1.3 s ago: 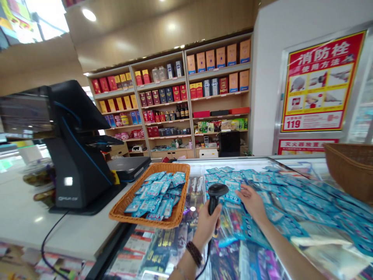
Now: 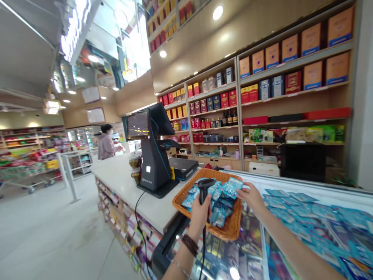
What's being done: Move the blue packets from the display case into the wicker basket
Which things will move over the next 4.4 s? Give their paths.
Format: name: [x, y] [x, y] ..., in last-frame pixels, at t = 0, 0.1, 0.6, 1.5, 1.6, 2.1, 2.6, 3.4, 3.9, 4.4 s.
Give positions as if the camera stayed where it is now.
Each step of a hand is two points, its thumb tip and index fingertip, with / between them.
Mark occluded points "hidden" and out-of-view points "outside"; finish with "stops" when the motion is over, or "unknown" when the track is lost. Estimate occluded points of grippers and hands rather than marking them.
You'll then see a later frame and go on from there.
black handheld barcode scanner: [204, 188] [198, 188] [203, 189] [277, 219] [275, 217] [287, 224] [299, 231] [311, 238] [259, 202] [189, 189]
small blue packet: hidden hidden hidden [329, 242] [326, 238] [323, 227] [329, 226] [333, 225] [299, 210] [220, 188]
left hand: [214, 189]/[207, 201] [207, 188]/[201, 201] [213, 190]/[205, 203] [297, 227]/[280, 236] [297, 227]/[280, 237] [310, 239]/[290, 245] [318, 248]/[298, 250] [333, 261]/[309, 257] [275, 213]/[261, 221] [198, 188]/[191, 201]
right hand: [233, 188]/[240, 183] [226, 188]/[233, 182] [253, 193]/[255, 191] [316, 243]/[317, 224] [316, 239]/[317, 223] [325, 223]/[332, 234] [338, 223]/[340, 231] [339, 223]/[342, 231] [306, 208]/[313, 216] [218, 183]/[225, 185]

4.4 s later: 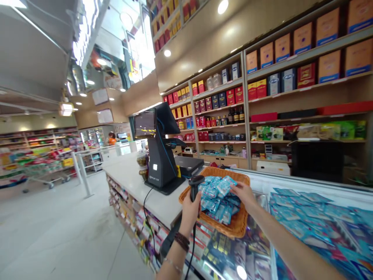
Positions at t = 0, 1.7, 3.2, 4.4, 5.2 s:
black handheld barcode scanner: [195, 186] [292, 218] [304, 225] [209, 187] [296, 215]
small blue packet: [226, 186] [237, 186] hidden hidden hidden
small blue packet: hidden [338, 235] hidden [236, 186] hidden
left hand: [204, 186]/[197, 198] [317, 229]/[298, 238] [324, 239]/[306, 245] [218, 190]/[212, 202] [319, 227]/[296, 235]
right hand: [224, 181]/[232, 183] [327, 235]/[336, 222] unknown

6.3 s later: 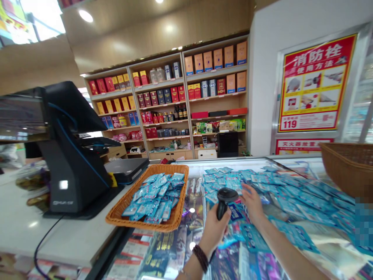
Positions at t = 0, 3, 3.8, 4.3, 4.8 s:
black handheld barcode scanner: [225, 199] [225, 199] [227, 199] [189, 187] [132, 192]
small blue packet: hidden [234, 185] [234, 185] [207, 179] [175, 177]
left hand: [235, 206]/[227, 213] [236, 204]/[227, 212] [239, 205]/[228, 213] [194, 191]/[186, 200] [140, 192]/[137, 208]
right hand: [238, 187]/[240, 186] [235, 184]/[237, 182] [236, 185]/[238, 183] [207, 176]/[209, 175] [175, 171]/[178, 171]

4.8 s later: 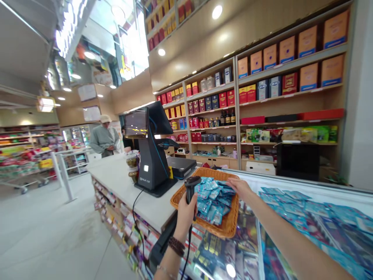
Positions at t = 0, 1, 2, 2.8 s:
black handheld barcode scanner: [191, 186] [289, 215] [292, 223] [253, 204]
small blue packet: hidden hidden [328, 228] [280, 208]
left hand: [199, 188]/[193, 201] [309, 226]/[290, 234] [313, 238]/[296, 244] [268, 210]/[257, 219]

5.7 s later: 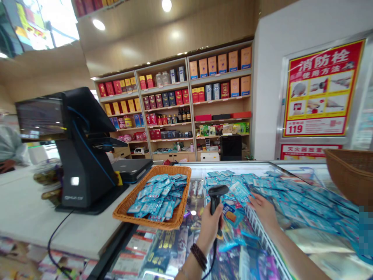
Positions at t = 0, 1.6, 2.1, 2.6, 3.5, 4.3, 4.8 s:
black handheld barcode scanner: [216, 196] [190, 185] [221, 197] [223, 200] [230, 203] [226, 200] [220, 196]
small blue packet: [234, 215] [233, 208] [242, 194] [243, 196] [244, 199] [246, 196] [244, 192]
left hand: [225, 201]/[220, 207] [199, 187]/[192, 199] [228, 201]/[221, 211] [231, 205]/[227, 214] [238, 211]/[233, 217] [234, 208]/[228, 216] [228, 203]/[223, 208]
right hand: [245, 193]/[246, 195] [226, 210]/[227, 198] [240, 197]/[241, 196] unknown

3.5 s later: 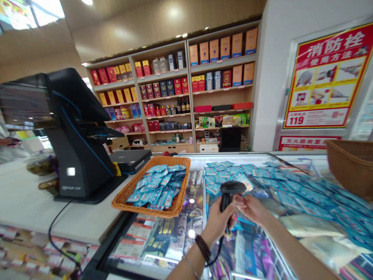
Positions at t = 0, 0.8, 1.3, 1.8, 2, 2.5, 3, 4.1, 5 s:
black handheld barcode scanner: [230, 192] [225, 190] [219, 186] [168, 176] [138, 179] [148, 176] [200, 174] [212, 187] [215, 187]
small blue packet: [244, 189] [245, 185] [243, 182] [202, 169] [181, 164] [174, 169] hidden hidden hidden
left hand: [237, 200]/[231, 206] [234, 198]/[227, 205] [227, 192]/[222, 197] [174, 179]/[171, 191] [145, 180]/[143, 194] [155, 179]/[152, 192] [208, 177]/[203, 187] [220, 192]/[213, 201] [224, 194]/[216, 200]
right hand: [234, 200]/[244, 197] [239, 192]/[241, 188] [249, 178]/[251, 186] [204, 168]/[208, 169] [183, 164]/[188, 164] [203, 170]/[205, 170] [221, 190]/[217, 183] unknown

